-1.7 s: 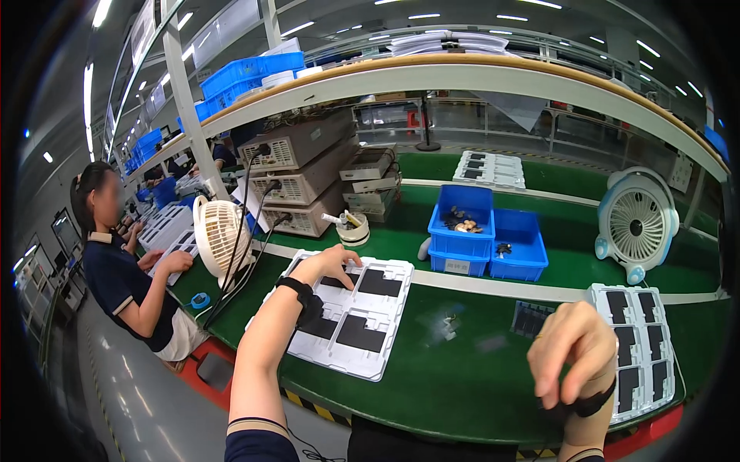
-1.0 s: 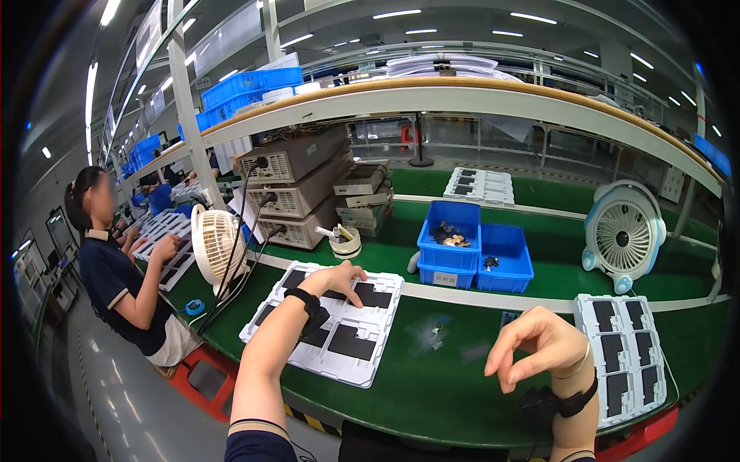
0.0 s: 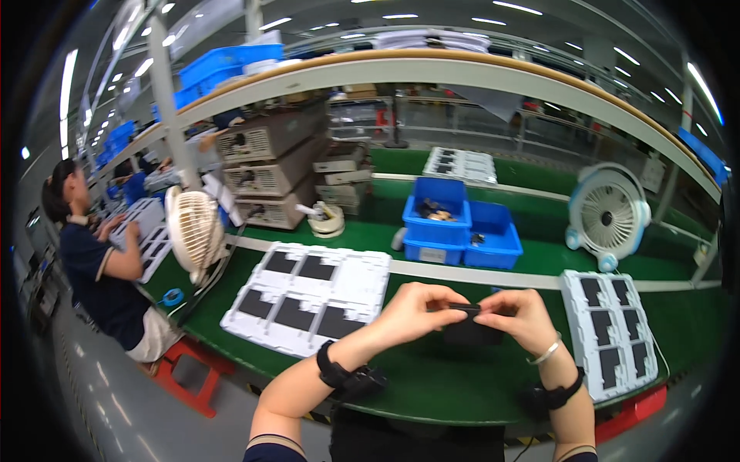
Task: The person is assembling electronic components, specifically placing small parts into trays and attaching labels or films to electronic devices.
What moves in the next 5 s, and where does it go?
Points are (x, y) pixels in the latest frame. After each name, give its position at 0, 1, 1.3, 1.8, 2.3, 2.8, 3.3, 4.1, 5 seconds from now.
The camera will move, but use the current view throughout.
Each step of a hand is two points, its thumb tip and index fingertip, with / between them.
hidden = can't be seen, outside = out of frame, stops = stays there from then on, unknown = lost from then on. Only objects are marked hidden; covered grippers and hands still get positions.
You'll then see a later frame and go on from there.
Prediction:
black L-shaped phone battery: (466, 314) (465, 348) (451, 352) (455, 350) (454, 348) (455, 348) (458, 344) (439, 396) (439, 396)
black adhesive strip on clear film: (468, 326) (468, 326) (468, 326) (468, 326) (468, 326) (468, 326) (468, 326) (463, 332) (443, 352)
left hand: (460, 317)/(463, 308) (456, 337)/(456, 334) (442, 347)/(444, 345) (445, 343)/(444, 342) (440, 323)/(444, 332) (441, 331)/(443, 335) (445, 343)/(450, 320) (434, 357)/(428, 352) (441, 344)/(444, 335)
right hand: (477, 321)/(478, 312) (488, 326)/(499, 328) (468, 350)/(468, 338) (455, 351)/(457, 342) (459, 346)/(459, 341) (462, 345)/(461, 333) (465, 341)/(462, 326) (473, 341)/(465, 332) (453, 349)/(444, 347)

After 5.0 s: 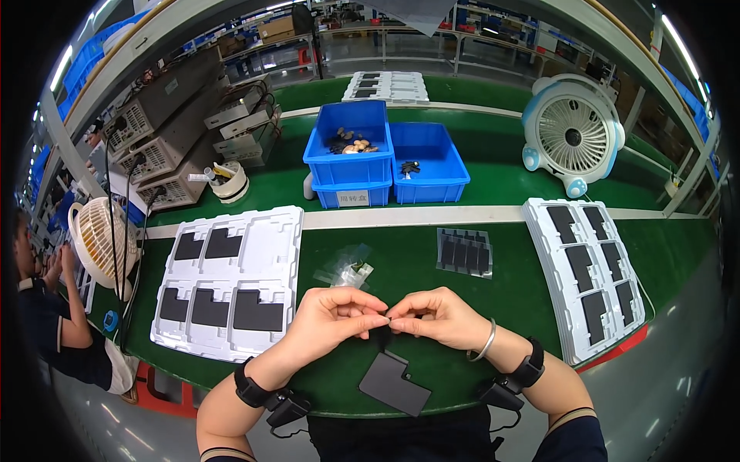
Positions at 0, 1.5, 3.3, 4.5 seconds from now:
black L-shaped phone battery: (392, 386) (386, 328) (371, 309) (371, 299)
black adhesive strip on clear film: (385, 331) hidden (420, 307) (416, 307)
left hand: (379, 322)/(382, 309) (392, 340)/(385, 317) (371, 340)/(383, 288) (373, 329)/(383, 278)
right hand: (396, 325)/(386, 321) (405, 331)/(399, 318) (454, 340)/(437, 330) (453, 349)/(429, 334)

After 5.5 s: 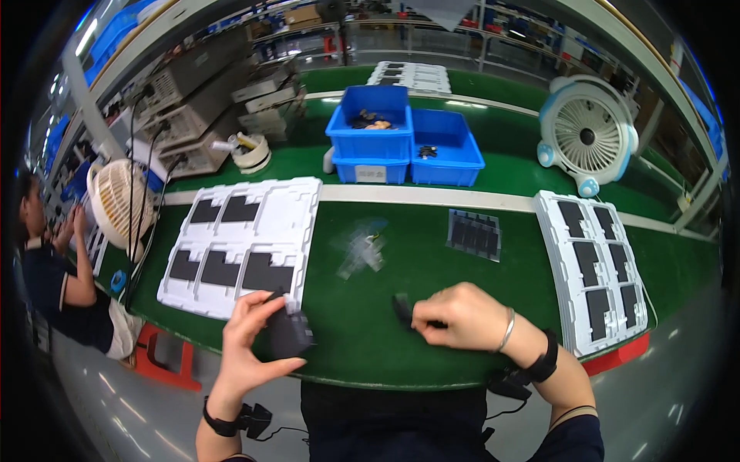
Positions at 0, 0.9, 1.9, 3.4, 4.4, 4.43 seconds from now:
black L-shaped phone battery: (287, 330) (351, 347) (356, 345) stops
black adhesive strip on clear film: (402, 310) (392, 333) (393, 346) stops
left hand: (304, 361)/(287, 303) (365, 372)/(351, 325) (363, 375)/(365, 325) stops
right hand: (429, 330)/(431, 325) (417, 354)/(414, 351) (414, 365)/(406, 358) stops

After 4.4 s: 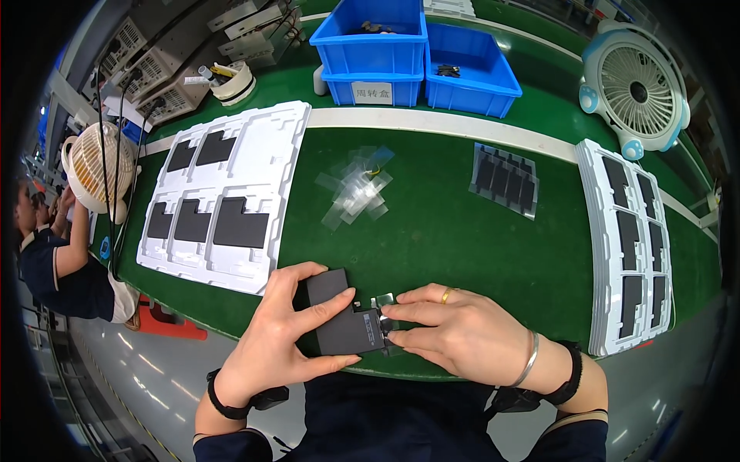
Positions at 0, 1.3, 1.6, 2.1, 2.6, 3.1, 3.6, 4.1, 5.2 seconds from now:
black L-shaped phone battery: (343, 322) (311, 252) (322, 245) (302, 245) (332, 266) (333, 263) (328, 271) (329, 268) (340, 258)
black adhesive strip on clear film: (387, 321) (315, 214) (323, 210) (313, 209) (326, 231) (336, 227) (358, 226) stops
left hand: (349, 359)/(353, 298) (321, 265)/(320, 234) (326, 251)/(317, 224) (319, 250)/(305, 228) (334, 267)/(328, 250) (338, 269)/(329, 249) (347, 268)/(337, 234) (349, 267)/(338, 237) (351, 259)/(344, 233)
right hand: (420, 350)/(403, 337) (338, 244)/(335, 216) (353, 222)/(347, 192) (365, 265)/(327, 196) (376, 235)/(351, 225) (374, 235)/(358, 222) (342, 272)/(348, 253) (352, 264)/(352, 253) (364, 241)/(379, 232)

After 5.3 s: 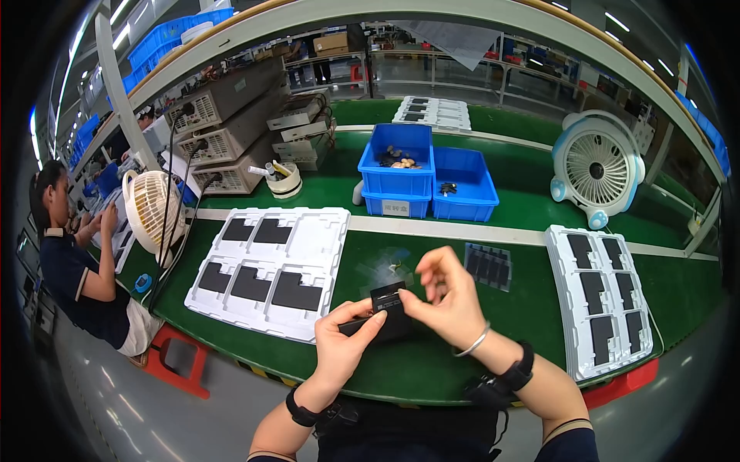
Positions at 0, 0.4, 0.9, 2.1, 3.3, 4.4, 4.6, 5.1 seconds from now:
black L-shaped phone battery: (380, 316) (378, 309) (375, 323) (361, 316) (360, 320) (361, 318) (361, 319) (371, 320)
black adhesive strip on clear film: (387, 291) (396, 282) (403, 307) hidden hidden hidden hidden hidden
left hand: (381, 317)/(379, 301) (369, 309)/(359, 281) (382, 321)/(384, 306) (372, 312)/(374, 297) (365, 318)/(372, 306) (374, 313)/(379, 300) (375, 314)/(380, 301) (382, 314)/(390, 304)
right hand: (401, 299)/(414, 275) (398, 314)/(411, 311) (403, 296)/(392, 298) (400, 315)/(391, 298) (426, 320)/(394, 310) (399, 312)/(391, 309) (400, 311)/(392, 313) (414, 284)/(404, 316)

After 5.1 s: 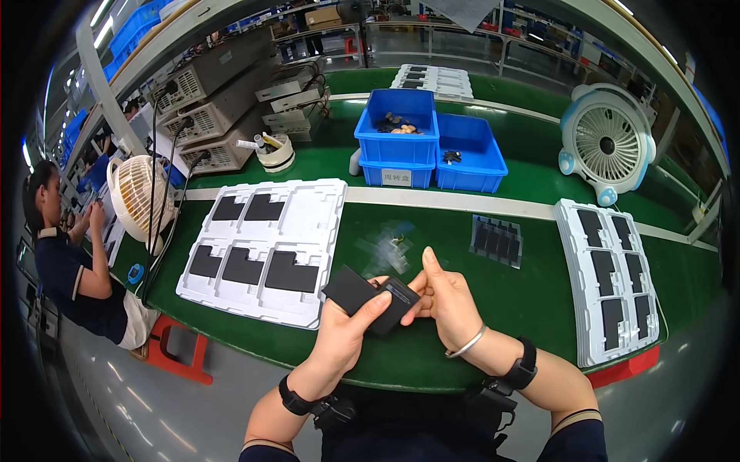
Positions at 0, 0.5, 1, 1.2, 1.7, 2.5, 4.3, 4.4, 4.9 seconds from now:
black L-shaped phone battery: (375, 301) (362, 296) (363, 296) (364, 295) (366, 300) (369, 299) (358, 296) (360, 296) (375, 305)
left hand: (387, 295)/(395, 283) (369, 287)/(375, 273) (365, 284)/(373, 271) (362, 284)/(375, 273) (358, 286)/(373, 281) (370, 289)/(378, 276) (368, 295)/(369, 274) (369, 296)/(371, 274) (382, 302)/(387, 280)
right hand: (421, 261)/(411, 297) (409, 286)/(391, 289) (405, 291)/(392, 287) (406, 298)/(390, 283) (402, 307)/(393, 292) (416, 276)/(396, 269) (401, 287)/(395, 277) (400, 289)/(394, 278) (406, 293)/(401, 273)

